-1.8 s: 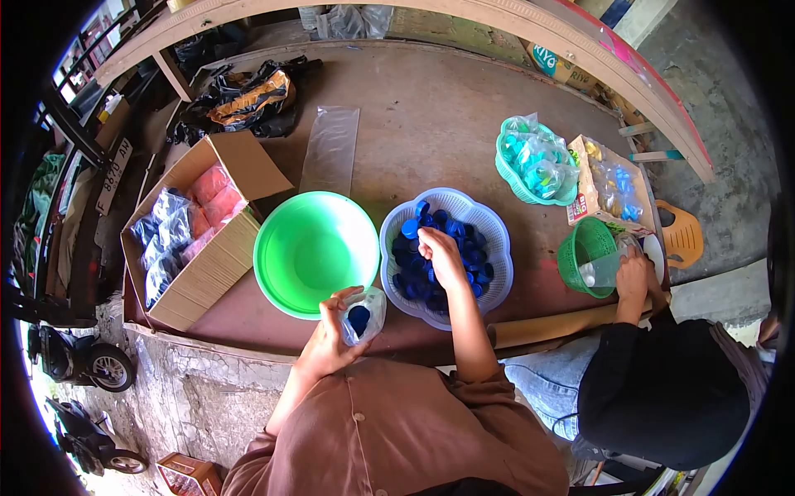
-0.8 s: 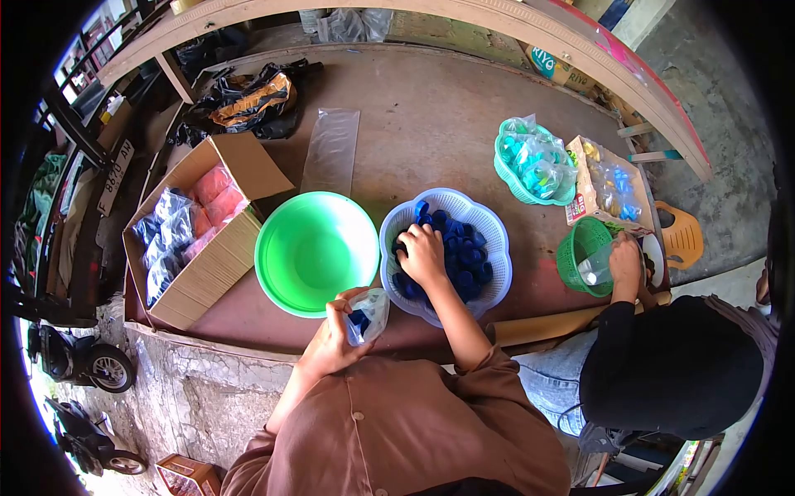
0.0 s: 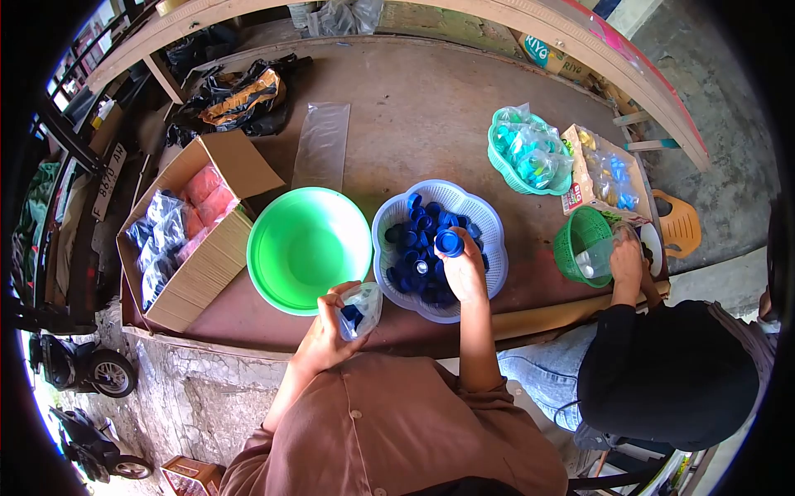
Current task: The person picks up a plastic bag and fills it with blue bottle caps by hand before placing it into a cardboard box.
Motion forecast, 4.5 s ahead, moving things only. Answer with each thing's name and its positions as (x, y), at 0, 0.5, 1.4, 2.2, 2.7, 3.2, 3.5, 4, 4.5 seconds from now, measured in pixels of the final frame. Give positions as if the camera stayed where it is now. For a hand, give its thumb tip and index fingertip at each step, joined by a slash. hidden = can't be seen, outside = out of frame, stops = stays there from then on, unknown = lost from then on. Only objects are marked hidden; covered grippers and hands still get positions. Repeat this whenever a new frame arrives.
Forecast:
pair of blue bottle caps: (448, 243) (363, 308) (378, 318) hidden hidden hidden hidden hidden hidden
left hand: (368, 329)/(343, 299) (371, 323)/(359, 293) (369, 324)/(358, 293) (377, 336)/(346, 285) stops
right hand: (442, 246)/(443, 233) (372, 299)/(370, 293) (377, 311)/(370, 308) (400, 275)/(405, 265) (432, 237)/(432, 241) (370, 315)/(374, 312) (431, 247)/(437, 249) (454, 238)/(447, 248) (378, 296)/(385, 295)

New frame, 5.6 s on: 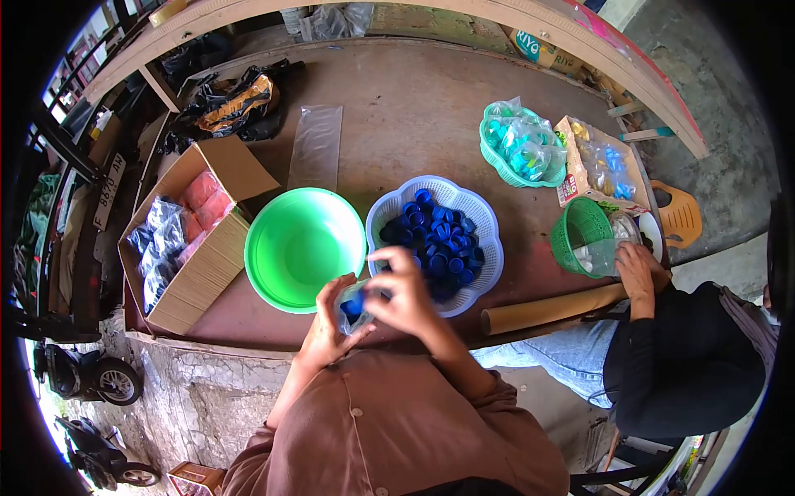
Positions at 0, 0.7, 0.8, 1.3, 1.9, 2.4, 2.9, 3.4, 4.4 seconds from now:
clear plastic bag of blue caps: (355, 308) (343, 322) (332, 321) (268, 315) (259, 307) (280, 319) (246, 342) (230, 336) (241, 321)
left hand: (376, 329)/(340, 278) (345, 330)/(345, 294) (331, 329)/(331, 294) (268, 302)/(260, 267) (266, 320)/(260, 271) (273, 318)/(281, 304) (247, 352)/(250, 326) (230, 341)/(227, 329) (232, 335)/(233, 324)
right hand: (378, 294)/(375, 285) (345, 275)/(345, 270) (339, 271)/(340, 261) (273, 276)/(276, 255) (266, 281)/(271, 266) (301, 276)/(304, 268) (251, 343)/(248, 321) (236, 334)/(234, 315) (249, 299)/(263, 249)

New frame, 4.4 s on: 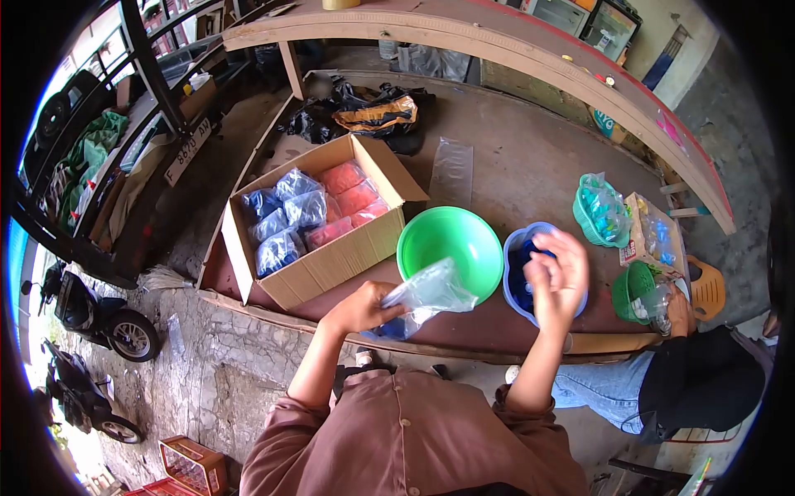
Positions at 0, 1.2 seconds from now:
clear plastic bag of blue caps: (420, 300) (383, 278)
left hand: (407, 312)/(406, 302) (381, 278)/(387, 281)
right hand: (519, 268)/(541, 238) (402, 326)/(402, 289)

